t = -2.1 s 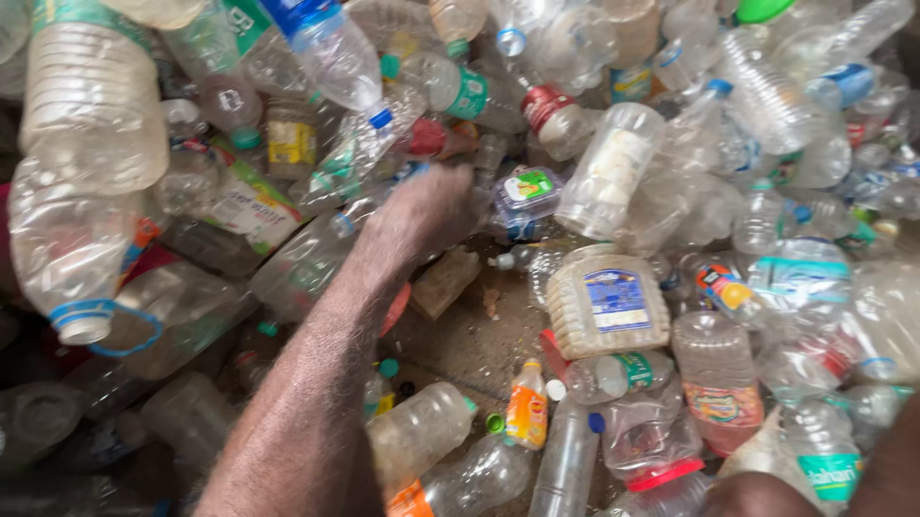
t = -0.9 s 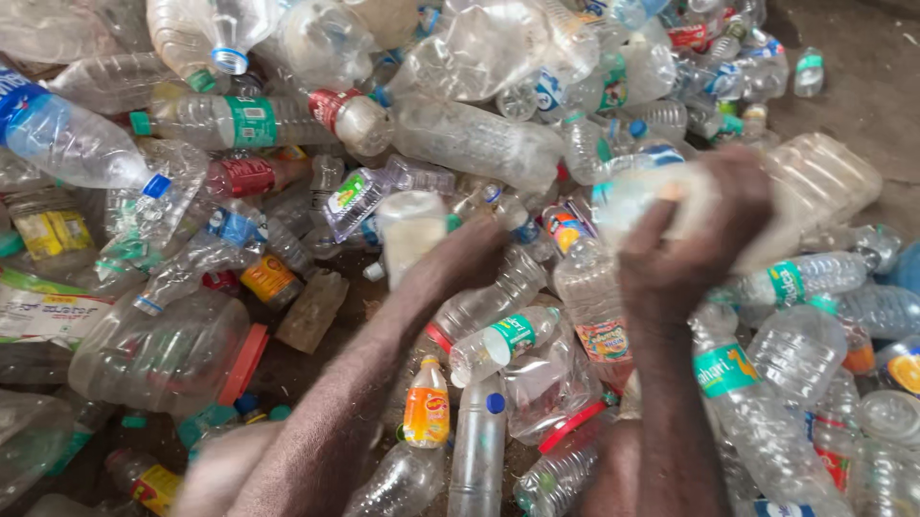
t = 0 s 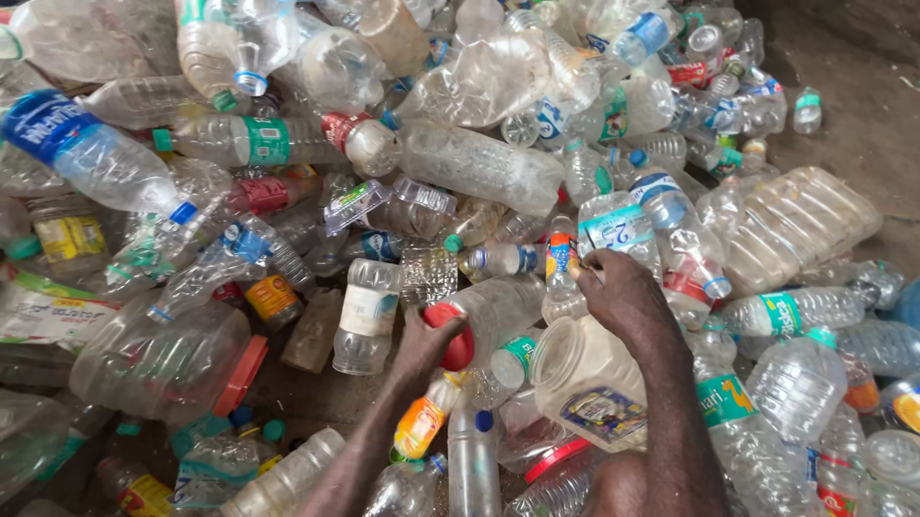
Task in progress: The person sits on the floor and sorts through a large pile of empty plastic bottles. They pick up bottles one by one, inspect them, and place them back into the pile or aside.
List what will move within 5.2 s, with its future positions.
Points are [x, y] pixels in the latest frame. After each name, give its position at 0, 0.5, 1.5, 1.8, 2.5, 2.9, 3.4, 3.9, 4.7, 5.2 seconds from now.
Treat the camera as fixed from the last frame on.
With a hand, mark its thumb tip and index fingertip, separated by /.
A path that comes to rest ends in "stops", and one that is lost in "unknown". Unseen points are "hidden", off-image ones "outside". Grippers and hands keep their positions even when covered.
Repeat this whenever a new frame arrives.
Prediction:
clear cylindrical jar: [492, 316] [489, 232] [834, 242] hidden hidden hidden hidden hidden hidden hidden
red jar lid: [448, 335] [388, 234] [404, 251] [417, 417] stops
brownish ribbed bottle: hidden hidden hidden hidden hidden [323, 350] [384, 356] [357, 374] [526, 207] hidden
green bottle cap: [453, 243] [453, 243] [453, 243] [453, 243] [473, 248] [398, 250] [403, 278] [314, 223] [392, 236] hidden
left hand: [460, 316]/[430, 303] [391, 262]/[390, 169] [344, 165]/[412, 176] [343, 157]/[413, 174] [327, 185]/[326, 187] [435, 280]/[424, 228] [431, 292]/[422, 269] [299, 203]/[330, 189] [348, 198]/[375, 176] [148, 241]/[140, 233]
right hand: [578, 275]/[589, 263] [595, 228]/[552, 220] [906, 242]/[856, 192] [589, 238]/[572, 232] [480, 231]/[480, 228] [484, 215]/[425, 236] [493, 257]/[456, 259] [400, 422]/[368, 337] [578, 261]/[605, 211] [693, 194]/[667, 195]

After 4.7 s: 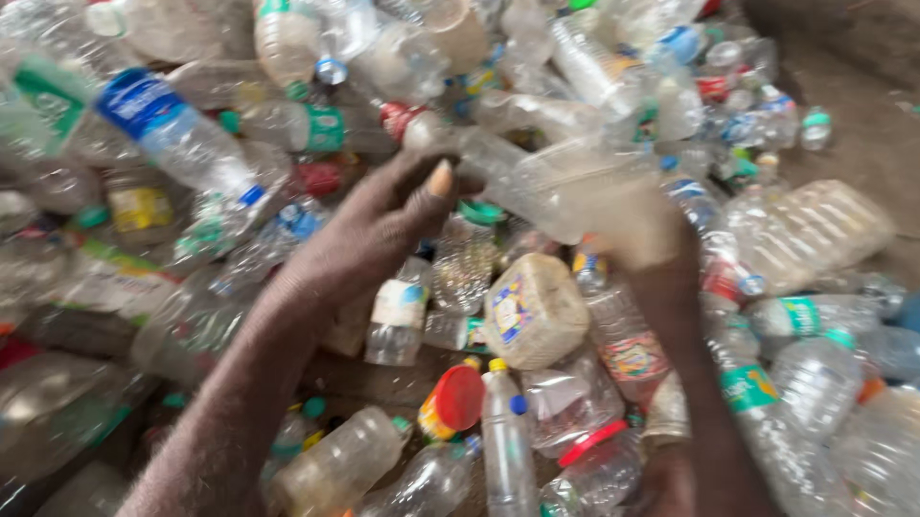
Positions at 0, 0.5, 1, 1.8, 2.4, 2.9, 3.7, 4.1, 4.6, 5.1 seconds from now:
brownish ribbed bottle: [604, 194] hidden hidden [596, 354] stops
Aquafina bottle with dark blue label: [170, 129] [170, 129] [170, 129] [318, 316] [397, 368] [417, 413] [394, 413] [407, 358] [496, 283] [519, 382]
crumpled bottle with light blue label: [285, 233] [285, 233] [303, 261] [497, 241] hidden hidden hidden hidden hidden hidden
left hand: [441, 173]/[454, 157] [207, 211]/[199, 203] [283, 282]/[267, 244] [375, 257]/[377, 242] [389, 325]/[357, 275] [441, 340]/[423, 309] [405, 443]/[381, 407] [423, 381]/[401, 330] [470, 244]/[474, 204] [394, 213]/[465, 172]
right hand: [628, 254]/[662, 206] [745, 195]/[719, 194] [539, 207]/[522, 216] [551, 212]/[552, 191] [562, 201]/[532, 210] [452, 339]/[466, 282] [461, 387]/[465, 340] [479, 319]/[497, 283] [508, 316]/[501, 243] [541, 290]/[456, 323]

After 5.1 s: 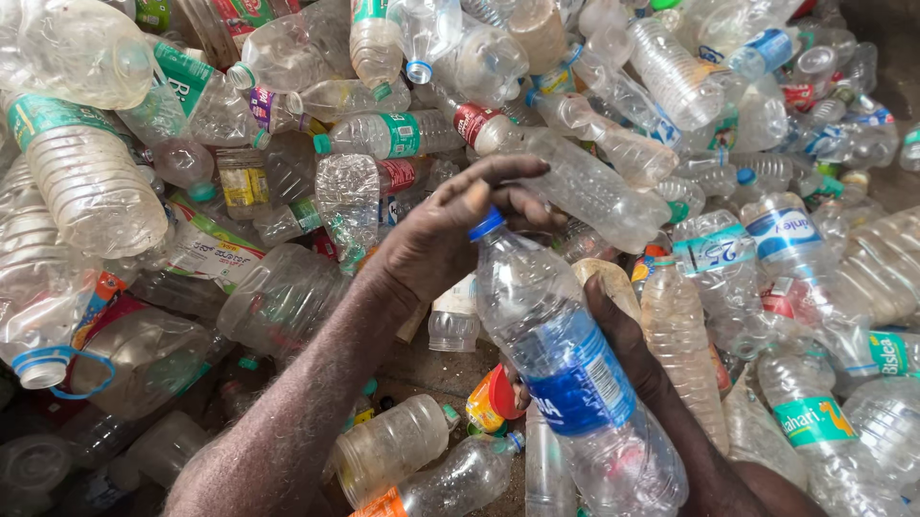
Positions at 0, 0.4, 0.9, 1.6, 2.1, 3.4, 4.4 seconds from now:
Aquafina bottle with dark blue label: [575, 373] [529, 355] [521, 342] [605, 261] hidden hidden hidden
large clear jar with coral lid: [285, 302] [285, 302] [285, 302] [285, 302] [285, 302] [279, 311] [492, 310]
left hand: [476, 193]/[544, 162] [492, 180]/[526, 155] [492, 164]/[517, 158] [530, 222]/[508, 221] [399, 244]/[372, 229] [373, 324]/[367, 306] [406, 283]/[424, 254]
right hand: [603, 288]/[510, 312] [595, 309]/[491, 326] [524, 354]/[503, 285] [592, 289]/[622, 219] outside/[835, 202] [523, 310]/[536, 289] [546, 231]/[533, 225]

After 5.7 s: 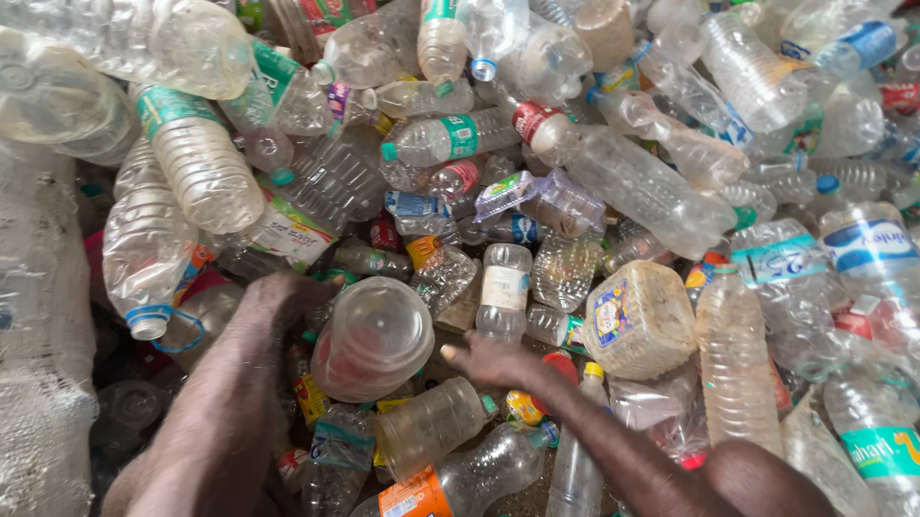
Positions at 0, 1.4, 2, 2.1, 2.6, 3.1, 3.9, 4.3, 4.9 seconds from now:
small bottle with yellow label and cap: hidden hidden [378, 452] [392, 447] [556, 444] [547, 445] stops
small water bottle with green label: hidden [340, 289] [340, 289] [340, 289] [340, 289] [340, 289] [368, 290] [448, 366] [554, 308]
teal bottle cap: hidden hidden [312, 332] [312, 332] [312, 332] hidden hidden [434, 306] [530, 214]
left hand: [355, 286]/[317, 296] [406, 352]/[402, 341] [421, 383]/[422, 357] [438, 395]/[441, 384] [559, 358]/[567, 347] [335, 322]/[319, 315] [358, 340]/[337, 299] [427, 324]/[438, 300] [564, 208]/[574, 212]
right hand: [445, 345]/[473, 331] [559, 277]/[559, 248] [547, 326]/[565, 310] [548, 325]/[565, 310] [565, 330]/[569, 301] [545, 315]/[563, 299] [524, 315]/[537, 298] [502, 310]/[514, 283] [594, 299]/[534, 307]

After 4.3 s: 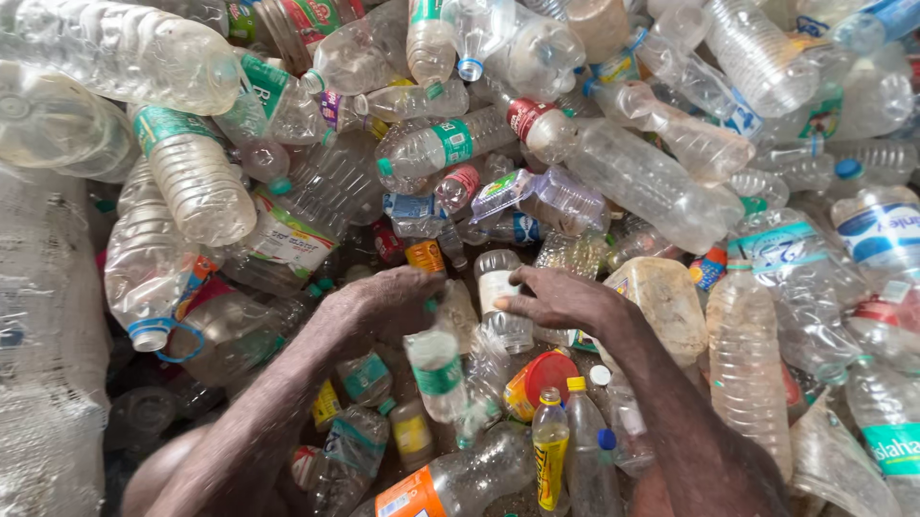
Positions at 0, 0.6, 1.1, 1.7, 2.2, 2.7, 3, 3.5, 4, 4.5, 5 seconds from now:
small water bottle with green label: [437, 368] [531, 311] [509, 263] [522, 302] [490, 362] [470, 340] [516, 350] hidden hidden hidden hidden
teal bottle cap: [430, 306] [507, 217] [473, 211] [440, 213] hidden hidden hidden [429, 386] stops
purple-tinted clamshell container: [539, 198] [539, 198] [539, 198] [539, 198] [539, 198] [539, 198] [539, 198] [539, 198] [564, 192] [634, 209] hidden
left hand: [426, 324]/[438, 299] [550, 208]/[564, 210] [506, 189]/[509, 194] [483, 215]/[447, 221] [472, 253]/[468, 250] [477, 265]/[468, 253] [466, 266]/[460, 253] [421, 249]/[423, 243] [519, 223]/[523, 173] [545, 232]/[545, 221] [421, 235]/[403, 234]
right hand: [501, 308]/[515, 280] [585, 298]/[530, 305] [515, 312]/[546, 238] [557, 347]/[547, 273] [518, 373]/[509, 352] [513, 359]/[492, 325] [542, 374]/[536, 334] [768, 220]/[771, 200] [571, 274]/[564, 275] [595, 251]/[605, 240] outside/[864, 149]

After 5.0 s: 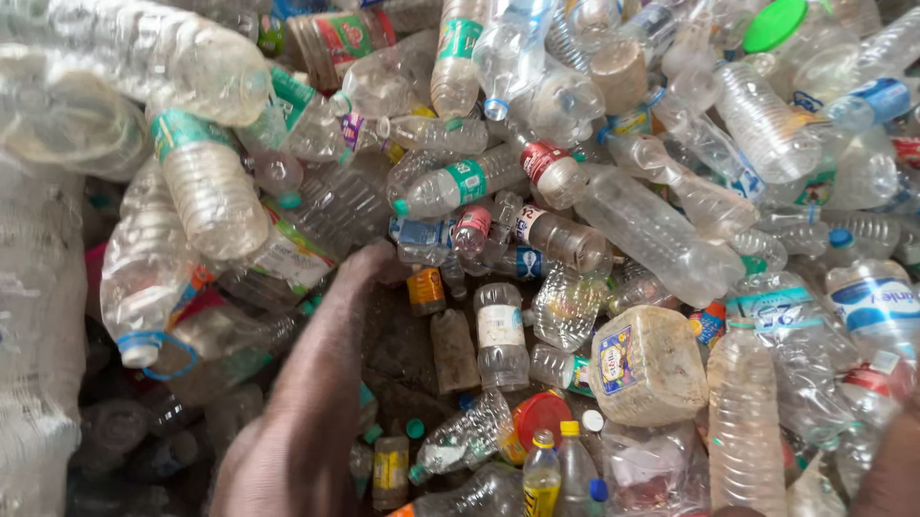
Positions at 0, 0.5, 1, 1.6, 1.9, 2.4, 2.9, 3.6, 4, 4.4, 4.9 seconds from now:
flattened clear bottle with blue label: [424, 238] [435, 227] [435, 253] [503, 327] [513, 307] [523, 305] [468, 304] [463, 289] [446, 293] [439, 312] [418, 328]
blue bottle cap: hidden hidden hidden [543, 244] [593, 255] [618, 303] [575, 292] [570, 305] [559, 312] [551, 310] [590, 325]
left hand: [417, 262]/[398, 258] [453, 248]/[442, 240] [453, 271]/[424, 260] [469, 387]/[470, 359] [444, 355]/[457, 323] [475, 278]/[464, 249] [428, 249]/[420, 250] [429, 251]/[420, 236] [413, 240]/[401, 237] [391, 252]/[384, 263] [399, 280]/[377, 281]
right hand: [906, 246]/[854, 231] [815, 251]/[770, 251] [739, 251]/[712, 249] [569, 279]/[562, 272] [602, 277]/[584, 284] [633, 274]/[614, 297] [587, 271]/[566, 280] [582, 286]/[569, 305] [565, 305]/[554, 303] [545, 323]/[546, 298] [590, 331]/[585, 308]

